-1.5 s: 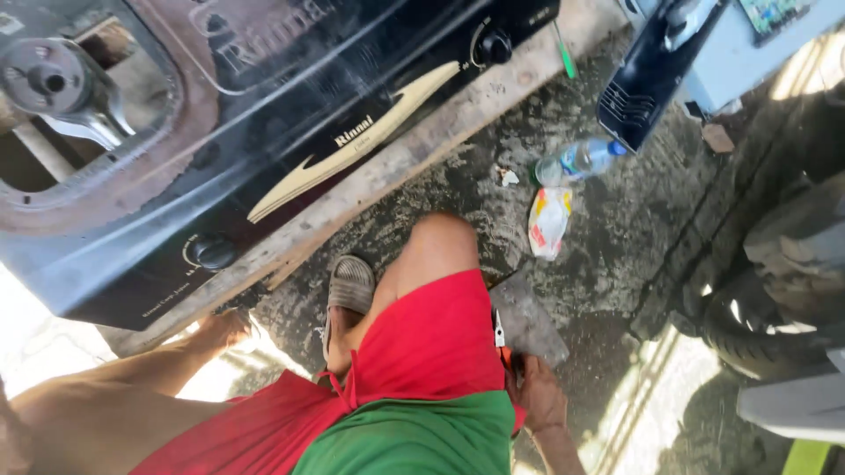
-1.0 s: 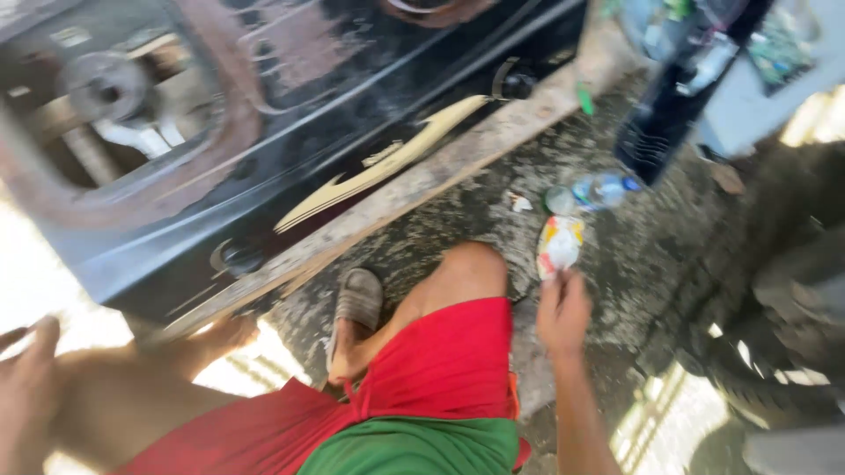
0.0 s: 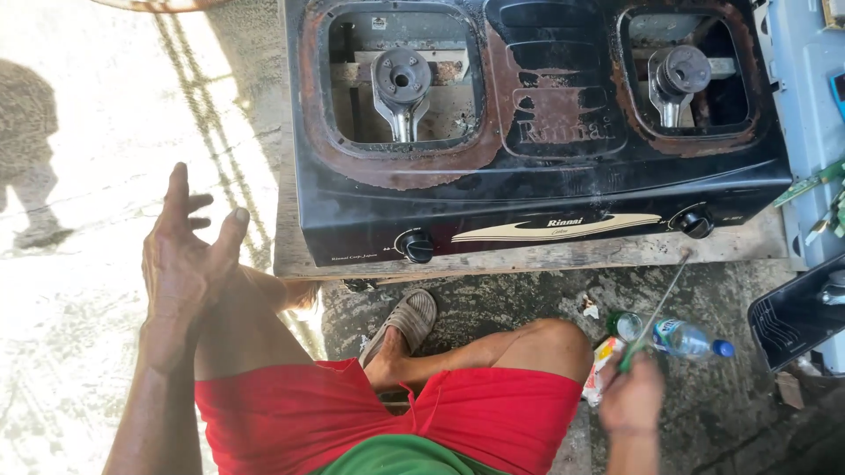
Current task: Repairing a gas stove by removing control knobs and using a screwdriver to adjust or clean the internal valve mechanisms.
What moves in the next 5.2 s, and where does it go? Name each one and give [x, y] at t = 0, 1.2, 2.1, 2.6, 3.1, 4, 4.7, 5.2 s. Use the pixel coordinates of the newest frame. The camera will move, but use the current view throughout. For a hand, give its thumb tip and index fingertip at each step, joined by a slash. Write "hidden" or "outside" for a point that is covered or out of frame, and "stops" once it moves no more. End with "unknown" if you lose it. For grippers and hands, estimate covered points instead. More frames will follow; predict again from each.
black two-burner gas stove: [535, 125] [535, 125] [535, 125] [535, 125] [514, 118] [531, 117] stops
green-handled screwdriver: [652, 319] [427, 136] [671, 315] [702, 239] [681, 239] stops
left hand: [245, 217]/[179, 164] [208, 166]/[166, 147] [256, 174]/[215, 157] [287, 180]/[288, 179] [321, 194]/[296, 168] [308, 189]/[290, 168] stops
right hand: [640, 357]/[633, 351] [463, 214]/[458, 187] [647, 372]/[669, 362] [687, 253]/[711, 247] [520, 281]/[506, 271] [463, 237]/[443, 223] [475, 236]/[451, 222] [501, 230]/[472, 218]

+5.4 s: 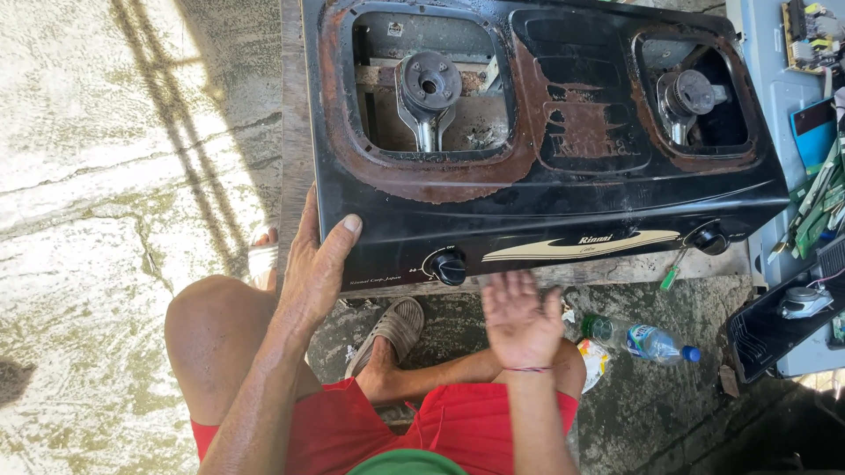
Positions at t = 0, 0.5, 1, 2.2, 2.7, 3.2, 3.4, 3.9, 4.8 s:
black two-burner gas stove: [548, 139] [537, 164] [548, 144] [544, 149] [537, 139] [524, 137] [532, 135] [536, 136] [529, 140]
left hand: [361, 214]/[319, 184] [369, 220]/[341, 188] [369, 212]/[327, 177] [327, 218]/[293, 185] [337, 216]/[297, 187] [339, 210]/[294, 182] [338, 206]/[292, 177] [321, 191]/[275, 165] [307, 182]/[278, 160]
right hand: [559, 284]/[528, 271] [608, 273]/[609, 264] [607, 277]/[606, 270] [469, 329]/[458, 316] [438, 278]/[454, 258] [503, 269]/[468, 262] [515, 262]/[469, 240] [520, 258]/[480, 231] [510, 258]/[469, 230]

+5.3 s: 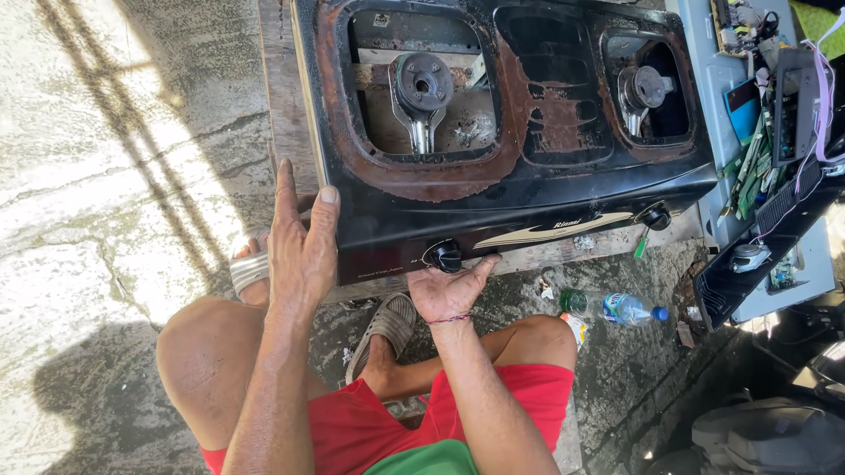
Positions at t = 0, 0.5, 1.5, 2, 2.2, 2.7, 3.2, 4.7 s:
left hand: [329, 186]/[286, 163] [333, 187]/[288, 164] [362, 214]/[316, 183] [361, 214]/[315, 182] [364, 212]/[317, 181] [369, 209]/[321, 178] [367, 207]/[320, 177] [365, 216]/[332, 169]
right hand: [501, 250]/[457, 220] [499, 255]/[462, 226] [491, 253]/[454, 223] [492, 252]/[459, 221] [502, 263]/[453, 242] [430, 272]/[445, 257] [431, 265]/[443, 255] [641, 237]/[655, 220]

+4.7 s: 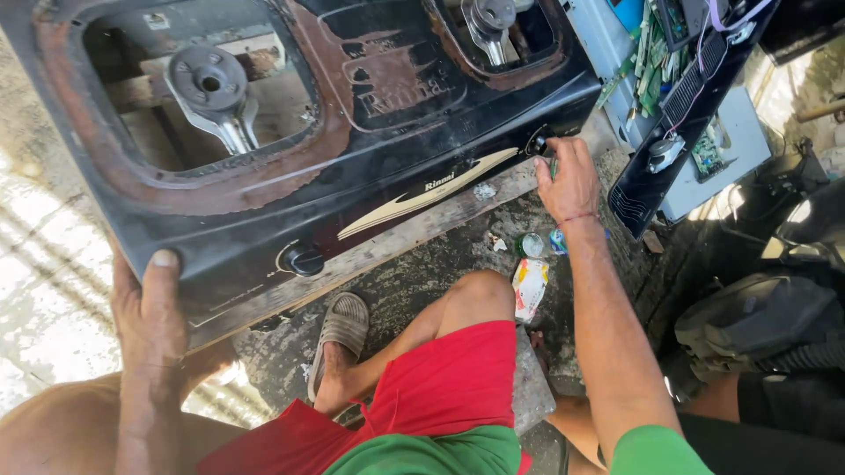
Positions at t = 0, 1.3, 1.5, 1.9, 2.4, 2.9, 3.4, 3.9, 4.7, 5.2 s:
black stove control knob: [304, 259] [298, 263] [297, 259] [299, 250] [300, 248] [297, 250] [289, 253] [291, 245] stops
left hand: [170, 260]/[132, 217] [151, 244]/[119, 225] [157, 245]/[124, 223] [157, 242]/[125, 222] [148, 235]/[116, 217] [148, 235]/[112, 214] [153, 233]/[119, 212] [153, 236]/[117, 214] [151, 237]/[114, 216] [156, 234]/[120, 212]
right hand: [542, 164]/[549, 142] [308, 282]/[308, 260] [310, 275]/[310, 259] [312, 259]/[325, 254] [303, 263]/[338, 271] [298, 258]/[335, 256] [303, 249]/[320, 247] [310, 237]/[321, 244] [292, 252]/[329, 258] [292, 259]/[324, 244]

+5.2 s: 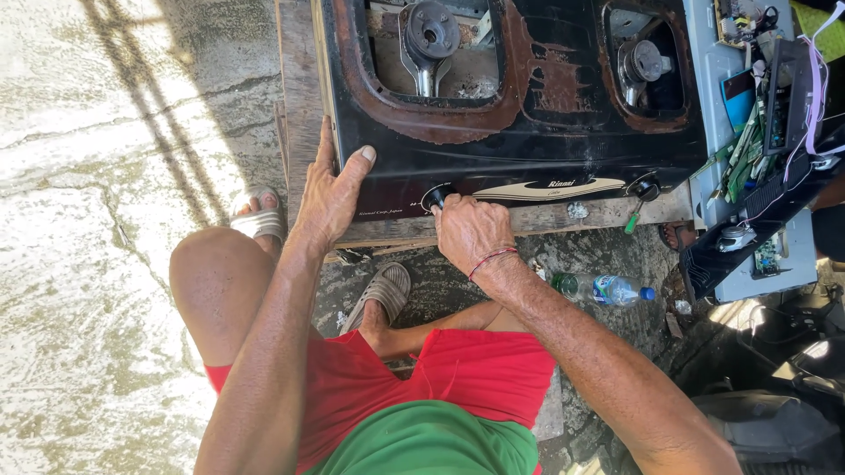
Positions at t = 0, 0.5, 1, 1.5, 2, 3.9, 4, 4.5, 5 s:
green-handled screwdriver: [635, 215] [635, 215] [635, 215] [635, 215] [635, 215] hidden hidden [511, 137] [488, 111]
left hand: [375, 143]/[334, 117] [376, 146]/[333, 119] [378, 147]/[334, 118] [376, 150]/[309, 111] outside/[634, 445] unknown
right hand: [435, 212]/[458, 211] [446, 209]/[461, 204] [454, 205]/[461, 207] [487, 257]/[509, 243] [423, 349]/[425, 326] [611, 252]/[616, 246] [621, 279]/[621, 272] [519, 210]/[531, 189] [498, 180]/[500, 160]

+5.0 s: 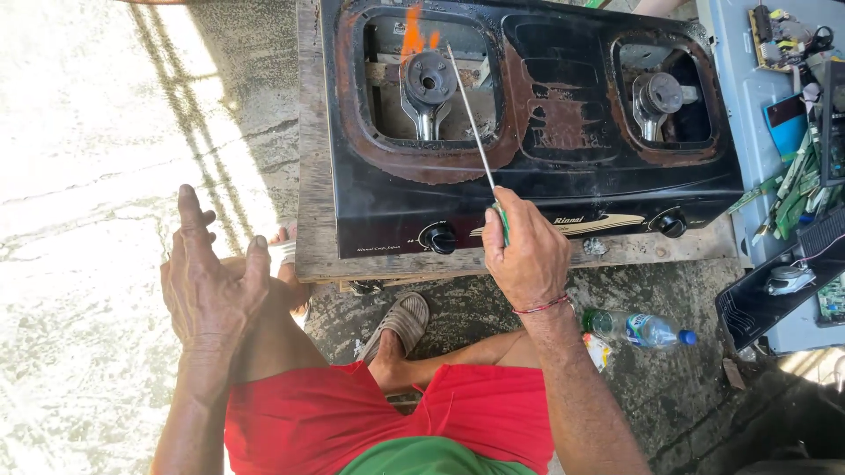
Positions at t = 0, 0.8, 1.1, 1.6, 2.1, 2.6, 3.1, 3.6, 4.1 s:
green-handled screwdriver: [479, 145] [563, 122] [547, 132] stops
black stove control knob: [671, 224] [671, 224] [671, 224] [659, 232] [656, 234] [653, 230] [658, 228] [664, 229] [693, 230]
left hand: [257, 239]/[181, 182] [307, 240]/[249, 175] [443, 296]/[440, 230] [594, 249]/[600, 185] [584, 253]/[599, 188] [583, 253]/[595, 190] [581, 255]/[593, 191] stops
right hand: [491, 212]/[492, 192] [560, 191]/[576, 168] [655, 258]/[650, 254] [664, 244]/[669, 240] [656, 241]/[664, 240] [649, 242]/[655, 242] [654, 242]/[656, 246] [652, 241]/[656, 246] [642, 312]/[674, 283]

